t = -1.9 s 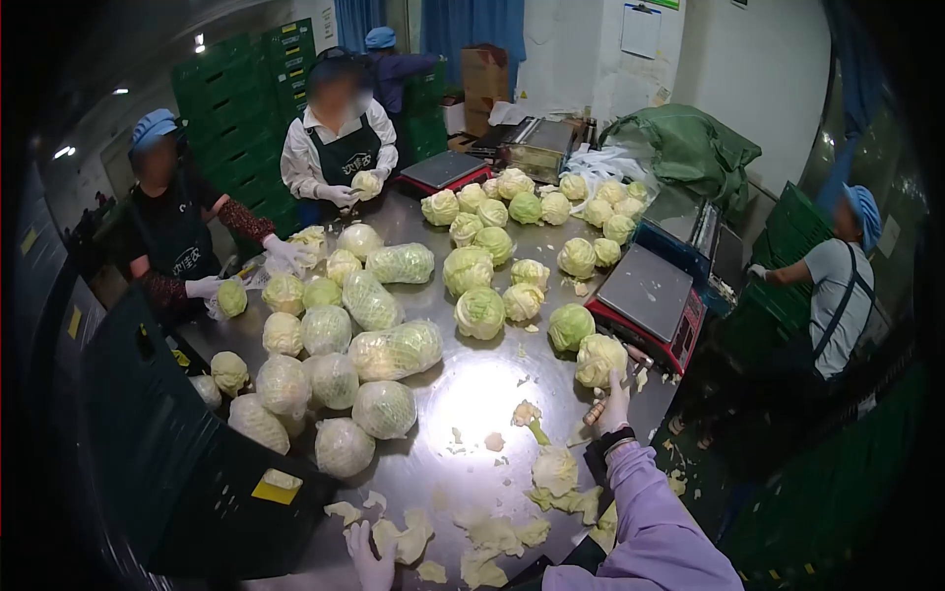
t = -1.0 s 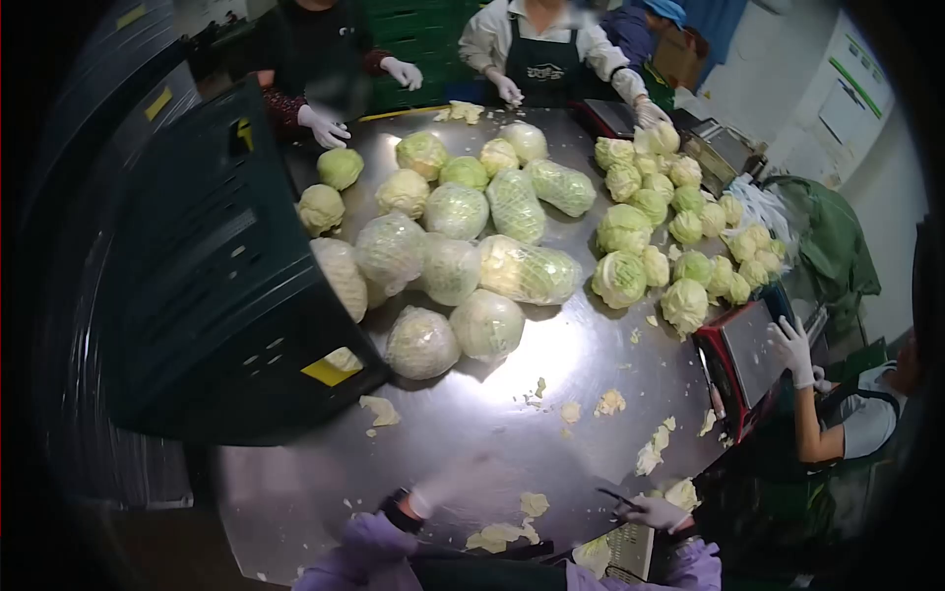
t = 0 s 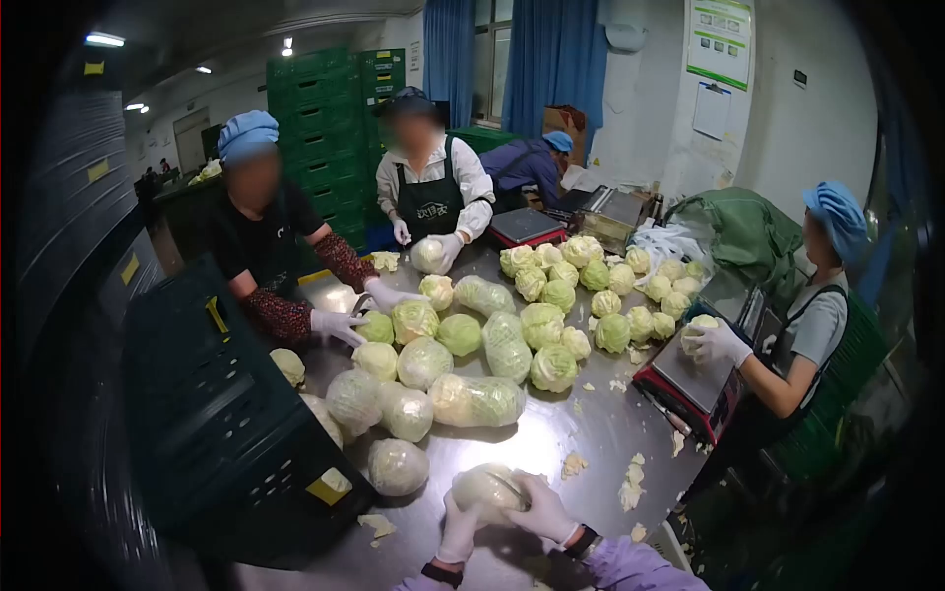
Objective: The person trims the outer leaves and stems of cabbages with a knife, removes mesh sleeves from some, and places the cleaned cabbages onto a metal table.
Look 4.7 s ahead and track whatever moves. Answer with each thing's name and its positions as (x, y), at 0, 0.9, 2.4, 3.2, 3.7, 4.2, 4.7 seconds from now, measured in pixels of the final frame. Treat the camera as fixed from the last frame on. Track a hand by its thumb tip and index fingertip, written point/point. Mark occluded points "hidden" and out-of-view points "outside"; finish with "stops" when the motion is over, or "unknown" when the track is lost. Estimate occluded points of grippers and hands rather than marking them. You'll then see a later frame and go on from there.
curved knife with wooden handle: (509, 485) (542, 576) (568, 561) (573, 555) outside outside (555, 586)
round green cabbage: (487, 492) (510, 579) (524, 584) outside (525, 590) (530, 583) (532, 579)
small mesh sleeve with plastic wrap: (487, 492) (509, 578) (522, 581) (514, 590) (523, 590) (527, 583) (529, 578)
left hand: (482, 500)/(464, 488) outside/(487, 572) (502, 588)/(500, 586) outside/(503, 578) outside/(517, 574) outside/(524, 566) outside/(528, 562)
right hand: (505, 509)/(516, 475) outside/(548, 571) (555, 584)/(561, 579) (546, 577)/(547, 573) outside outside outside

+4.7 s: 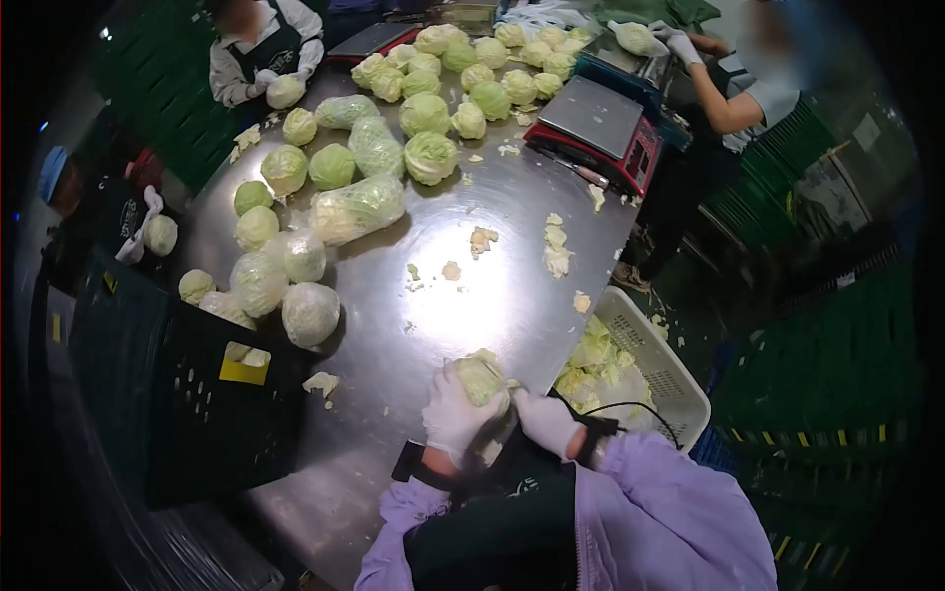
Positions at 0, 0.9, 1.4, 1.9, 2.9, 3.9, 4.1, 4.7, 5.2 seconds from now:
curved knife with wooden handle: (506, 386) (474, 362) (450, 404) (446, 346) (564, 365) (666, 467) (641, 458) (479, 386) (477, 374)
round green cabbage: (478, 384) (453, 446) (452, 456) (446, 447) (472, 392) (442, 374) (458, 375) (462, 402) (470, 395)
small mesh sleeve with plastic wrap: (478, 384) (461, 453) (456, 453) (420, 450) (620, 351) (618, 405) stops
left hand: (502, 399)/(457, 365) (448, 455)/(407, 423) (461, 482)/(426, 421) (402, 432)/(413, 419) (462, 412)/(452, 373) (430, 389)/(430, 376) (447, 389)/(432, 371) (485, 427)/(431, 386) (493, 419)/(445, 377)
right hand: (522, 409)/(523, 403) (466, 401)/(471, 406) (475, 458)/(462, 454) (445, 385)/(446, 371) (561, 391)/(556, 374) (662, 459)/(661, 453) (672, 438)/(673, 444) (497, 398)/(493, 370) (485, 382)/(482, 365)

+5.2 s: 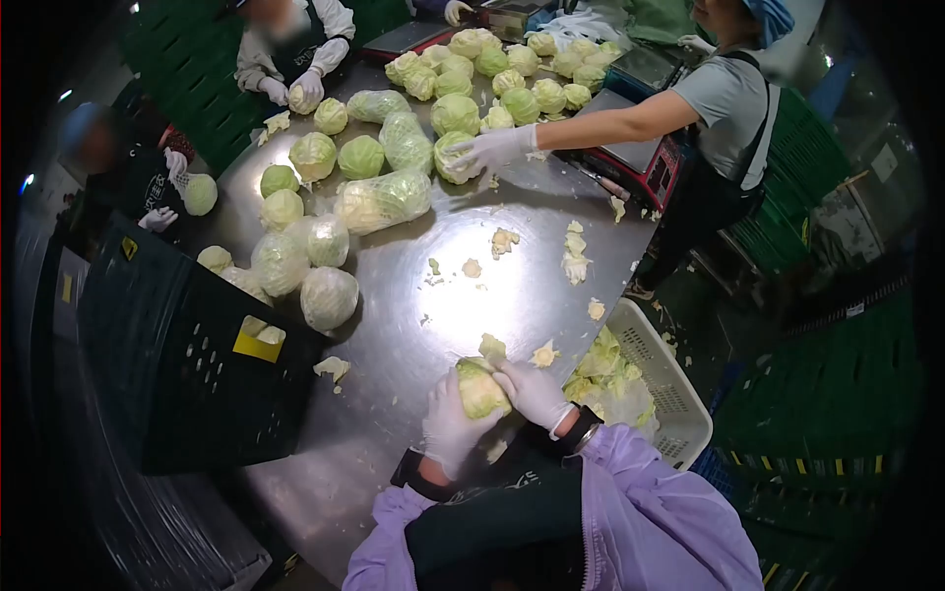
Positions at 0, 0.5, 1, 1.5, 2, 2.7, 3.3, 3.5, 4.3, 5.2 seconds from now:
curved knife with wooden handle: (490, 369) (480, 382) (484, 364) (479, 380) (490, 377) (504, 373) (459, 349) (449, 372) (529, 352) hidden
round green cabbage: (481, 389) (475, 390) (480, 391) (479, 392) (487, 379) (473, 401) (456, 399) (436, 402) (462, 364) (537, 123)
left hand: (502, 414)/(459, 369) (493, 425)/(449, 384) (500, 425)/(456, 377) (501, 423)/(457, 379) (497, 421)/(454, 377) (485, 437)/(439, 397) (467, 447)/(436, 402) (457, 429)/(409, 393) (404, 371)/(439, 355) (377, 330)/(378, 326)
right hand: (498, 378)/(496, 361) (495, 384)/(490, 359) (501, 375)/(500, 362) (495, 393)/(497, 363) (493, 361)/(495, 354) (508, 403)/(508, 387) (466, 374)/(458, 357) (459, 392)/(454, 375) (528, 375)/(518, 354) (362, 195)/(363, 175)

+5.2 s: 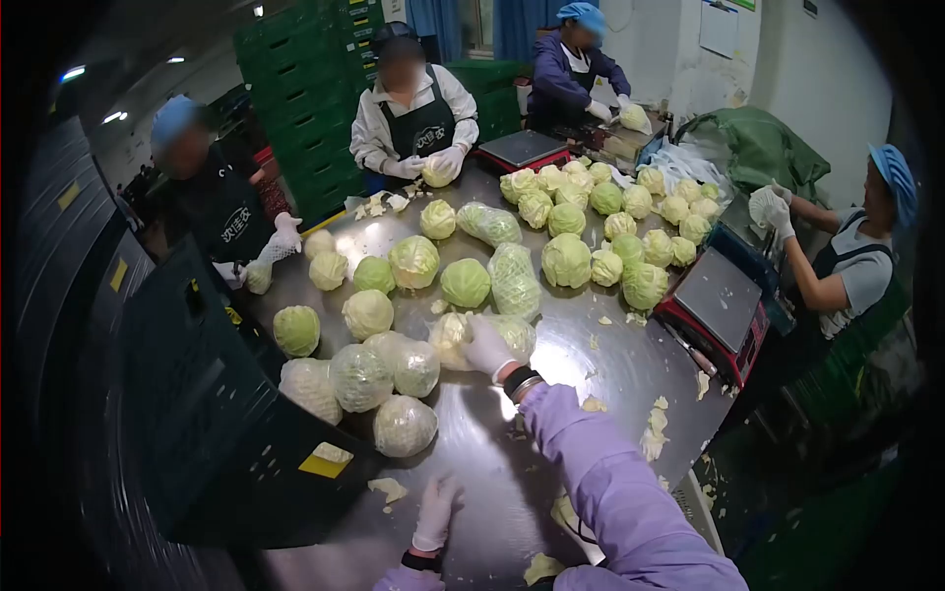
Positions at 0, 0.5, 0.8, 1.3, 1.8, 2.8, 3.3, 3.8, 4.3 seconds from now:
curved knife with wooden handle: hidden hidden hidden (604, 437) (530, 517) (557, 473) (581, 503) (583, 514) (612, 511)
yellow-green cabbage: (511, 340) (537, 379) (537, 371) (558, 434) (528, 478) (529, 524) (519, 533) (492, 547) (482, 527)
pale yellow cabbage: (453, 340) (497, 363) (494, 363) (499, 457) (495, 517) (500, 573) (474, 503) (483, 504) (511, 495)
long white mesh sleeve: (481, 340) (519, 371) (517, 368) (530, 445) (513, 497) (512, 554) (489, 538) (504, 526) (542, 518)
left hand: (452, 479)/(451, 471) (459, 500)/(465, 492) (472, 495)/(467, 479) (496, 469)/(473, 432) (509, 539)/(471, 498) outside/(493, 543) (437, 522)/(432, 509) (475, 567)/(482, 535) (442, 543)/(481, 520)
right hand: (465, 335)/(470, 313) (517, 387)/(516, 378) (515, 379)/(520, 353) (575, 464)/(581, 448) (543, 529)/(541, 516) (549, 484)/(554, 486) (562, 518)/(561, 530) (555, 540)/(553, 556) (588, 525)/(586, 517)

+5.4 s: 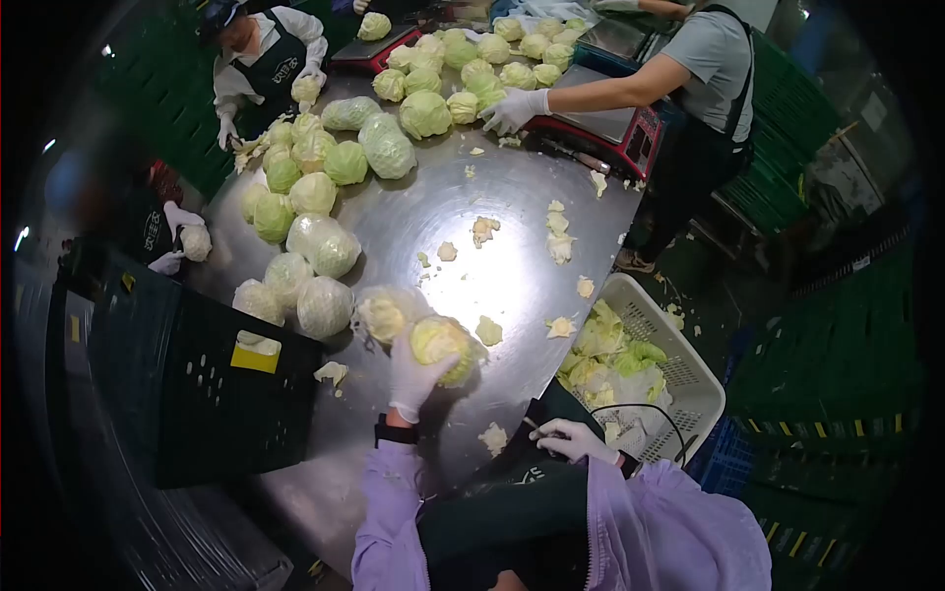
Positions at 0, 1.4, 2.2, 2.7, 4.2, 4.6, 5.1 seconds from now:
curved knife with wooden handle: (534, 426) (469, 393) (475, 378) (479, 368) (519, 355) (486, 359) (575, 328)
yellow-green cabbage: (442, 349) (453, 409) (459, 395) (454, 412) (480, 401) (467, 410) (462, 368)
large outer cabbage leaf: hidden hidden hidden hidden hidden (483, 402) (535, 378)
left hand: (459, 364)/(422, 328) (470, 419)/(436, 394) (468, 415)/(440, 388) (454, 421)/(422, 400) (489, 433)/(445, 375) (472, 416)/(442, 389) (426, 376)/(453, 360)
right hand: (545, 439)/(536, 430) (494, 408)/(492, 382) (473, 370)/(479, 369) (499, 381)/(502, 382) (506, 392)/(509, 375) (488, 386)/(498, 383) (551, 354)/(546, 357)

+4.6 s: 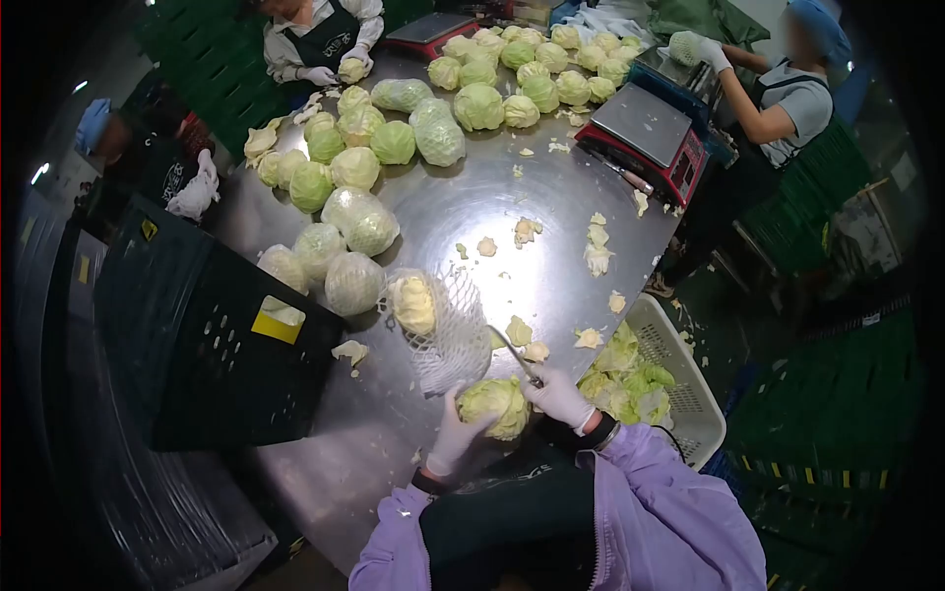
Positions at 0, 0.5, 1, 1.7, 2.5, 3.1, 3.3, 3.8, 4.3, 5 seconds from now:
curved knife with wooden handle: (518, 359) (616, 340) (564, 369) (520, 349) (520, 385) (528, 380) (528, 383) (533, 362) (520, 357) (621, 355)
yellow-green cabbage: (493, 408) (492, 365) (535, 381) (483, 389) (509, 396) (512, 401) (503, 399) (516, 395) (493, 397) (494, 389)
large outer cabbage leaf: (509, 402) (570, 384) (630, 374) hidden hidden hidden hidden hidden hidden hidden
pale outer cabbage leaf: hidden hidden hidden hidden hidden hidden hidden hidden (509, 374) (573, 361)
left hand: (499, 414)/(468, 383) (456, 369)/(484, 356) (502, 407)/(507, 372) (494, 415)/(450, 378) (531, 420)/(489, 375) (527, 421)/(484, 374) (521, 418)/(473, 374) (524, 420)/(483, 373) (496, 416)/(457, 373) (454, 381)/(485, 362)
right hand: (517, 386)/(526, 384) (590, 362)/(585, 365) (565, 373)/(538, 375) (511, 367)/(502, 361) (534, 406)/(539, 379) (545, 384)/(539, 382) (535, 396)/(534, 378) (545, 379)/(539, 369) (517, 377)/(521, 359) (595, 364)/(593, 356)

